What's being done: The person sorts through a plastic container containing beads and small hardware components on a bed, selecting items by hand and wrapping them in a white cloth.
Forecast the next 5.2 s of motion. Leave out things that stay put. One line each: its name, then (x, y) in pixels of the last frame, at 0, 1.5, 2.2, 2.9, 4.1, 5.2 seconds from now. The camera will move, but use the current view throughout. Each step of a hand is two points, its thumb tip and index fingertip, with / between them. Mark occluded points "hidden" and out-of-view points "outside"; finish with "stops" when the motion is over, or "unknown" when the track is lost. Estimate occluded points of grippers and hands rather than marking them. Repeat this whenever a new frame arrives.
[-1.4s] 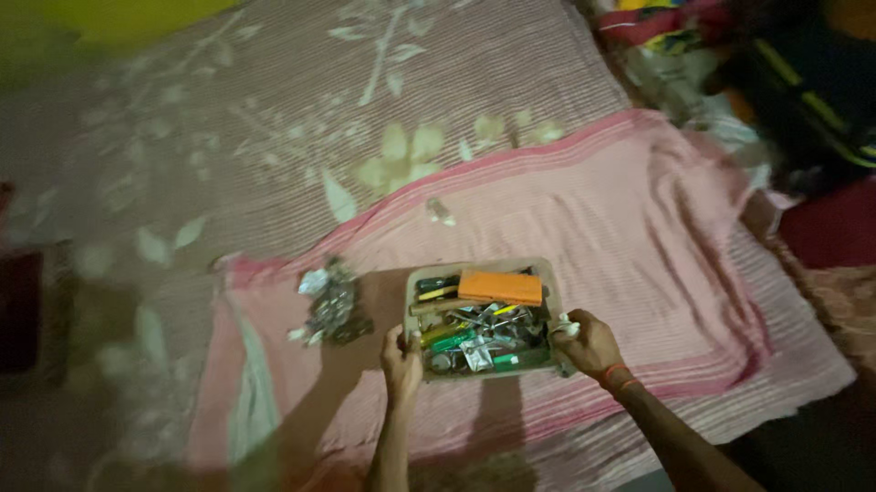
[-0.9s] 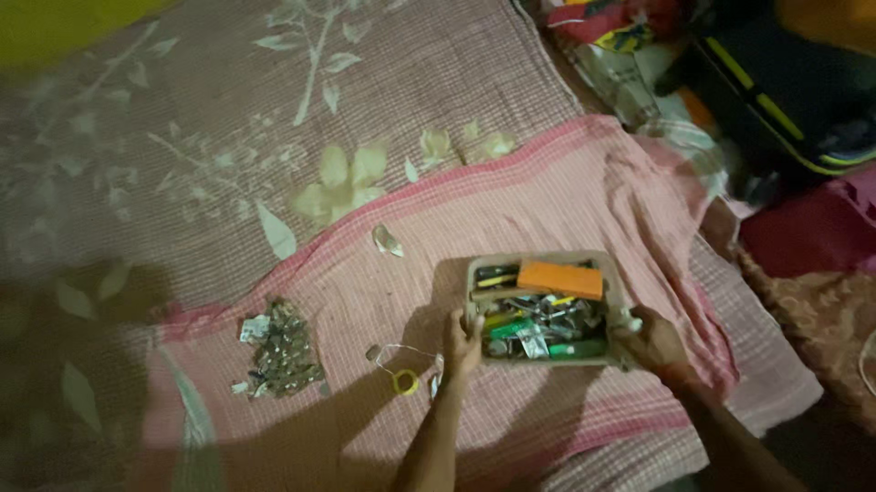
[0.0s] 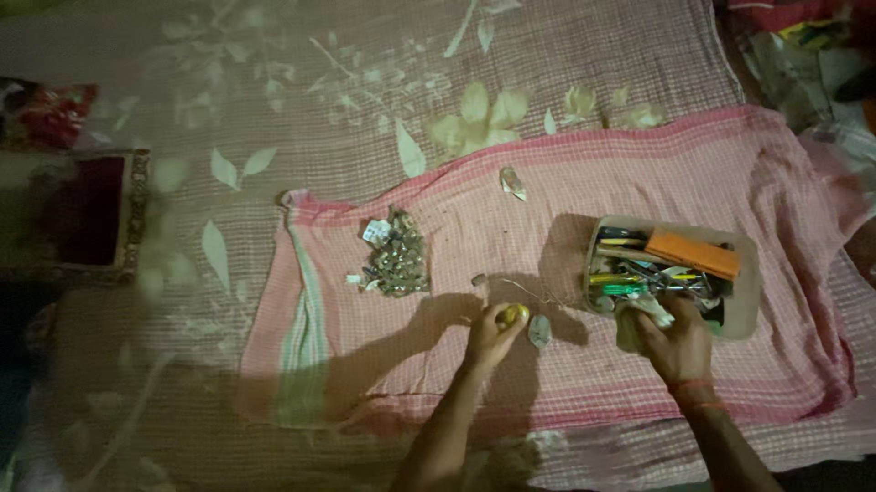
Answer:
white cloth rag: (641, 316) (607, 314) (616, 316) (649, 293) (591, 384) (591, 384)
yellow spool of wire: (513, 316) hidden (579, 318) (547, 298) (531, 275) (563, 274)
left hand: (521, 318)/(516, 310) (600, 344)/(584, 311) (582, 320)/(575, 308) (536, 289)/(557, 292) (521, 283)/(526, 268) (549, 272)/(556, 266)
right hand: (640, 314)/(658, 301) (603, 320)/(606, 288) (618, 291)/(601, 293) (640, 302)/(642, 257) (564, 321)/(568, 273) (567, 297)/(563, 319)

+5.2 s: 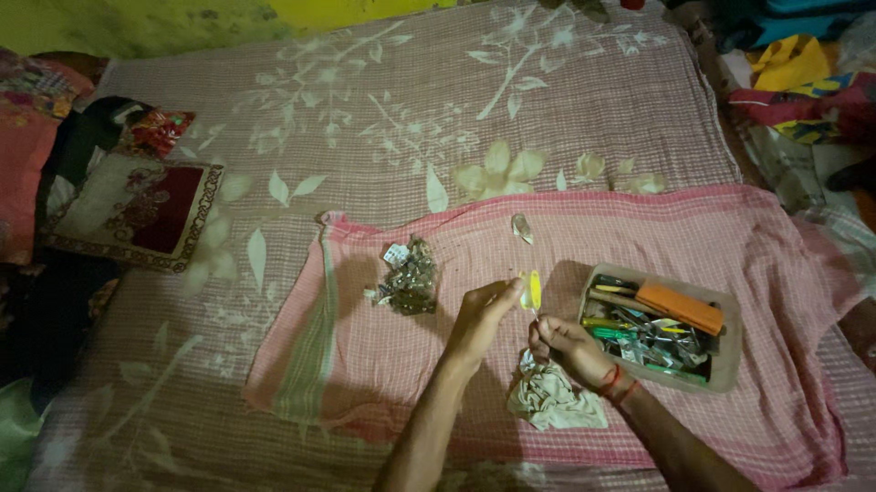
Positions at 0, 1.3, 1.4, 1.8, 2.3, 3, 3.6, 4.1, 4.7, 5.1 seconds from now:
yellow spool of wire: (531, 290) (542, 310) (544, 314) (537, 309) (533, 306) (544, 323) (528, 297) (538, 305) (560, 348) (560, 339)
left hand: (517, 284)/(529, 287) (534, 309)/(536, 310) (540, 317)/(538, 321) (537, 312)/(540, 313) (525, 305)/(527, 303) (543, 324)/(541, 321) (529, 305)/(525, 298) (527, 304)/(533, 307) (560, 361)/(552, 345) (573, 353)/(553, 335)
right hand: (544, 323)/(539, 344) (545, 326)/(543, 324) (551, 305)/(549, 304) (554, 304)/(562, 308) (534, 344)/(529, 352) (559, 285)/(554, 293) (549, 327)/(548, 329) (542, 344)/(546, 362) (566, 339)/(560, 327) (580, 333)/(572, 326)

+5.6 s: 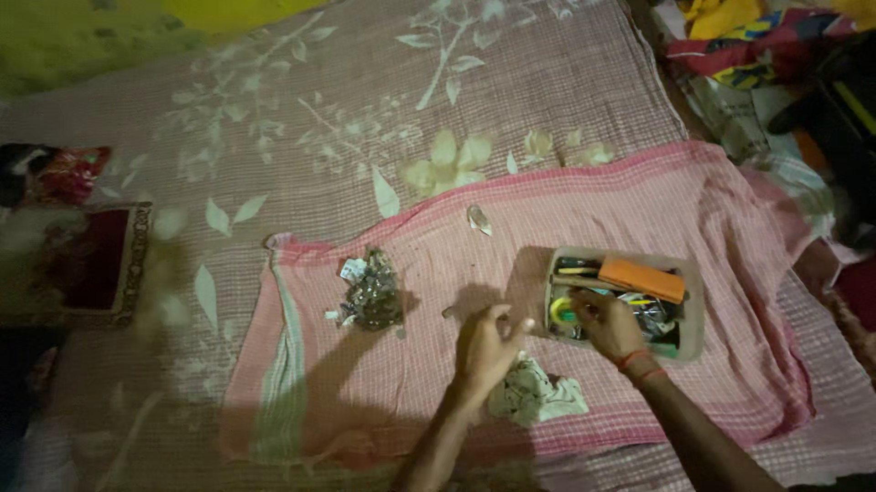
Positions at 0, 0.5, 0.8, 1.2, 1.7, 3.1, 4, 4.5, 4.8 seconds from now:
white cloth rag: (535, 394) (535, 394) (535, 394) (529, 386) (504, 358) (477, 359) (554, 368) (582, 358) (556, 343)
yellow spool of wire: (563, 312) (616, 324) (624, 326) stops
left hand: (529, 322)/(507, 308) (451, 323)/(447, 320) (442, 326)/(437, 322) (446, 311)/(445, 313) (464, 325)/(462, 331) (457, 319)/(469, 320) (542, 307)/(542, 307) (502, 279)/(500, 281) (488, 235)/(478, 235)
right hand: (577, 307)/(575, 298) (624, 307)/(628, 298) (550, 344)/(552, 328) (516, 410)/(519, 369) (513, 367)/(519, 343) (483, 350)/(479, 329) (574, 346)/(560, 344) (593, 343)/(594, 337) (561, 337)/(567, 321)

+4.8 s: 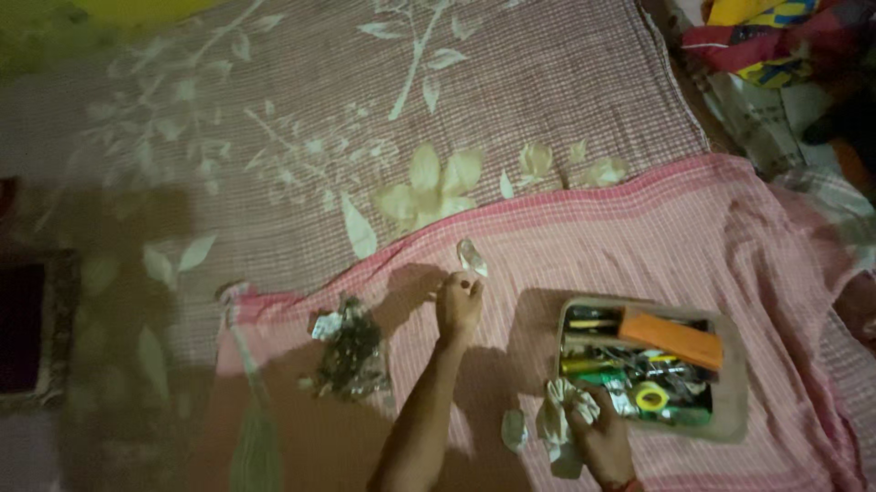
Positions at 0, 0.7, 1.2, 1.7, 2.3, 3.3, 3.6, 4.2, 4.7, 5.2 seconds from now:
white cloth rag: (565, 417) (543, 364) (532, 383) (536, 451) (542, 472) (493, 490) (498, 475) (584, 401) (546, 431) (695, 451)
small crumpled clear packet: (472, 257) (474, 254) (463, 305) (441, 391) (449, 386) (482, 372) (492, 359) (515, 365) hidden hidden
left hand: (479, 282)/(467, 280) (486, 259)/(476, 252) (439, 303)/(471, 280) (411, 422)/(445, 381) (444, 451)/(439, 401) (461, 441)/(497, 411) (477, 444)/(497, 404) (486, 412)/(498, 387) (526, 378)/(533, 385) (607, 359)/(599, 346)
right hand: (571, 409)/(576, 385) (547, 364)/(551, 341) (536, 380)/(539, 352) (545, 438)/(547, 405) (550, 457)/(549, 424) (487, 481)/(480, 444) (495, 451)/(506, 421) (606, 356)/(583, 342) (547, 407)/(545, 379) (732, 418)/(703, 393)

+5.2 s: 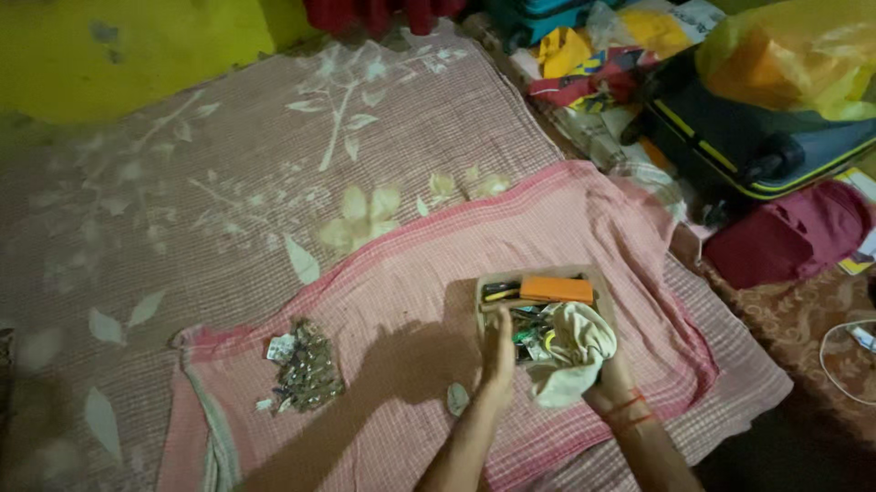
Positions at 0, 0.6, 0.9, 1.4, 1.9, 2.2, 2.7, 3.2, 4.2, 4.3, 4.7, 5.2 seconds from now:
white cloth rag: (572, 350) (531, 340) (525, 335) (472, 377) (517, 395) (525, 383) (585, 363) (467, 387) (374, 428) (376, 431) (376, 433) (369, 445)
small white oval packet: (457, 399) (457, 399) (450, 403) (477, 382) (507, 359) (517, 351) (561, 331) stops
pile of small metal hardware: (307, 368) (307, 368) (307, 368) (307, 368) (307, 368) (307, 368) (307, 368) (307, 368) (278, 368) (278, 372) (280, 381) (281, 379)
left hand: (505, 308)/(504, 308) (494, 405)/(497, 405) (454, 415)/(453, 412) (469, 385)/(470, 381) (490, 362)/(499, 356) (496, 350)/(505, 346) (468, 378)/(473, 375) (379, 419)/(382, 416) (312, 388)/(288, 366) (329, 400)/(309, 364) (338, 427)/(323, 402) (285, 403)/(273, 373)
right hand: (592, 321)/(572, 311) (537, 320)/(541, 312) (534, 312)/(537, 308) (479, 362)/(480, 350) (518, 340)/(502, 344) (510, 364)/(508, 351) (574, 331)/(584, 325) (457, 367)/(459, 358) (372, 428)/(378, 411) (373, 430)/(380, 411) (372, 432)/(378, 415) (300, 388)/(282, 369)

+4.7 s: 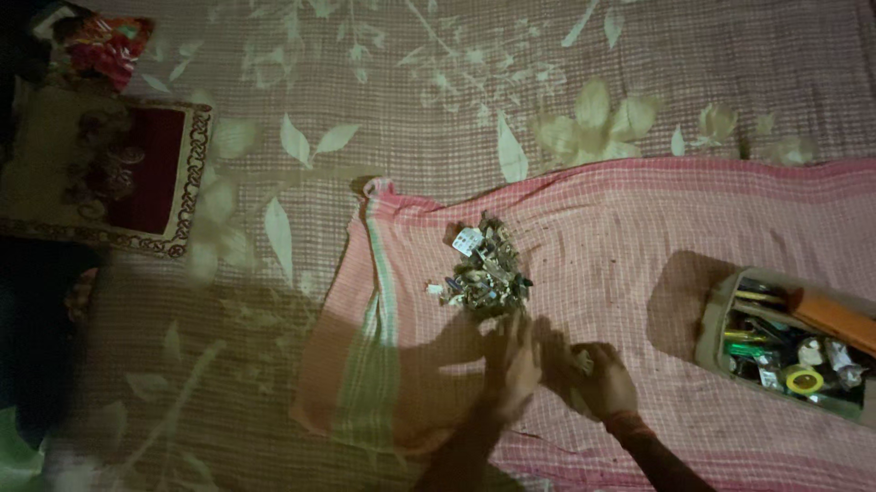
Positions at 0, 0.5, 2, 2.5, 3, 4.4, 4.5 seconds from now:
white cloth rag: (580, 372) (571, 380) (571, 380) (567, 349) (588, 376) (681, 389) (700, 371)
pile of small metal hardware: (486, 271) (487, 270) (498, 276) (501, 286) stops
left hand: (535, 344)/(525, 312) (481, 294)/(477, 258) (471, 287)/(471, 276) (479, 278)/(469, 274) (479, 293)/(472, 294) (659, 393)/(653, 385) (663, 404)/(657, 396)
right hand: (568, 365)/(575, 349) (505, 287)/(491, 260) (505, 344)/(487, 304) (550, 354)/(573, 314) (575, 384)/(614, 347) (671, 350)/(668, 335) (682, 340)/(691, 325)

